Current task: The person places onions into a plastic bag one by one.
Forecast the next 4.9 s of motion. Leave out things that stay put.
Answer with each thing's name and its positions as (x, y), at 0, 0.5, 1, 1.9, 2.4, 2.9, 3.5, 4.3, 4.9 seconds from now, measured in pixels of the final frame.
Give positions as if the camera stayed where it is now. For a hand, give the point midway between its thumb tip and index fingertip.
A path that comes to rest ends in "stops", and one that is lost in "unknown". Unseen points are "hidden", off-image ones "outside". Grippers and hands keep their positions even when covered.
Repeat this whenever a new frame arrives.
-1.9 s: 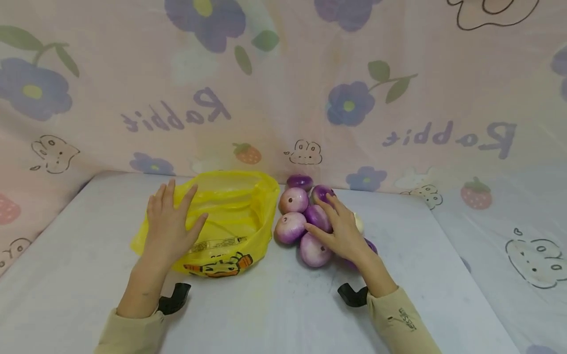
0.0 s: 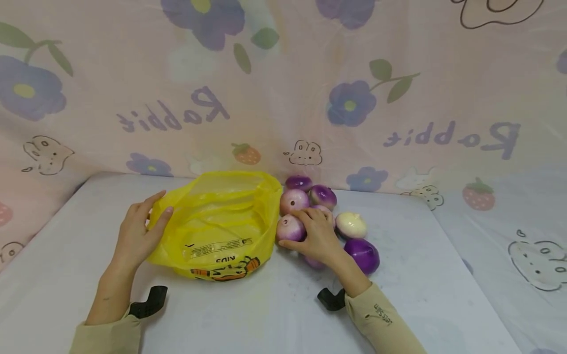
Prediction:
pale purple onion: (291, 230) (294, 220) (299, 202) (283, 182) (257, 194) (245, 214) (240, 226) (241, 239) (241, 239)
right hand: (287, 230) (293, 220) (299, 200) (283, 179) (256, 191) (241, 211) (235, 224) (256, 203) (281, 192)

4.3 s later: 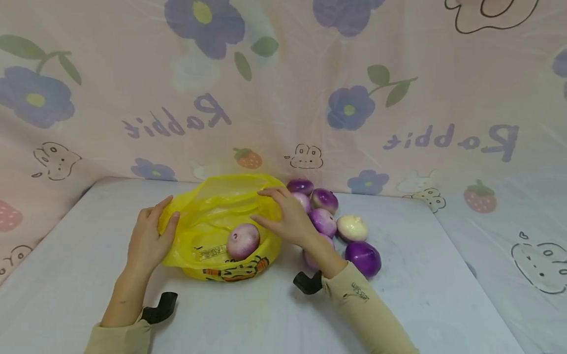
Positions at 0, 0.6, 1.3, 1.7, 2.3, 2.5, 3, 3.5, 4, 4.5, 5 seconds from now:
pale purple onion: (301, 202) (301, 202) (301, 202) (297, 205) (293, 206) (293, 206) (295, 205) (301, 194) (303, 185) (293, 179) (273, 182)
right hand: (258, 206) (282, 194) (296, 194) (297, 202) (291, 207) (292, 207) (295, 205) (304, 195) (307, 185) (297, 179) (276, 181)

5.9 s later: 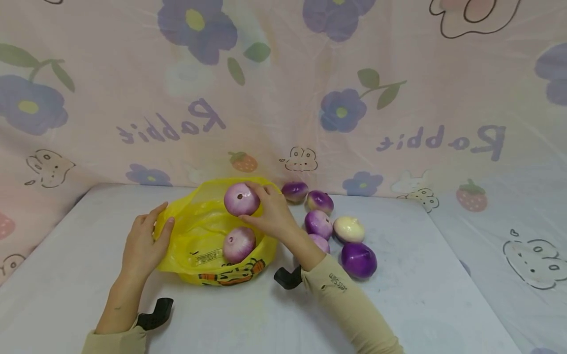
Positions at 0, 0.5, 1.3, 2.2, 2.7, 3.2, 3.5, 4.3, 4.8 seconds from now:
pale purple onion: (241, 201) (238, 209) (238, 219) stops
right hand: (244, 200) (241, 209) (253, 206) (287, 204) (301, 208) (312, 213) (314, 215) (312, 218) (307, 218)

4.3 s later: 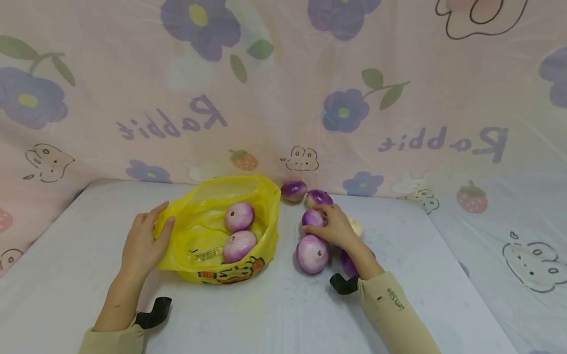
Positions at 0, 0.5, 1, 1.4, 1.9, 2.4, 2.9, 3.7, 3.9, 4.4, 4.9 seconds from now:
purple and white onion: (313, 220) (310, 220) (308, 220) (308, 218) (306, 206) (300, 198) (283, 194) (247, 207) (239, 211) (224, 220) (217, 225)
right hand: (312, 217) (308, 217) (306, 219) (304, 216) (301, 204) (296, 195) (278, 190) (239, 207) (231, 212) (217, 221) (211, 225)

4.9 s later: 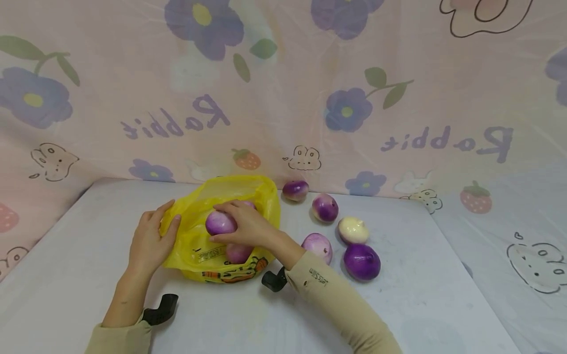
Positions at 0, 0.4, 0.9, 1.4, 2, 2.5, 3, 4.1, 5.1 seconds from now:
purple and white onion: (220, 224) (216, 243) stops
large purple onion: (317, 248) (317, 248) (317, 248) (317, 248) (317, 248) (317, 248) (321, 251) (319, 246) (308, 215)
right hand: (214, 224) (230, 219) (257, 208) (276, 207) (296, 218) (306, 233) (311, 245) (312, 241) (304, 209)

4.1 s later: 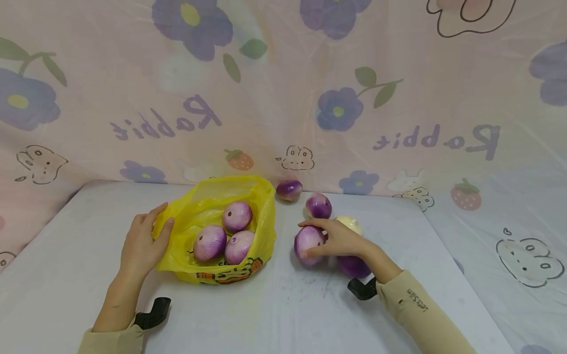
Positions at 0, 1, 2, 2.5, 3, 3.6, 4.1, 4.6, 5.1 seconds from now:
large purple onion: (309, 245) (299, 214) (264, 188) (248, 189) (228, 196) (214, 205) (204, 219) stops
right hand: (305, 241) (297, 209) (264, 182) (245, 185) (223, 190) (212, 202) (214, 209) (233, 200) (254, 191)

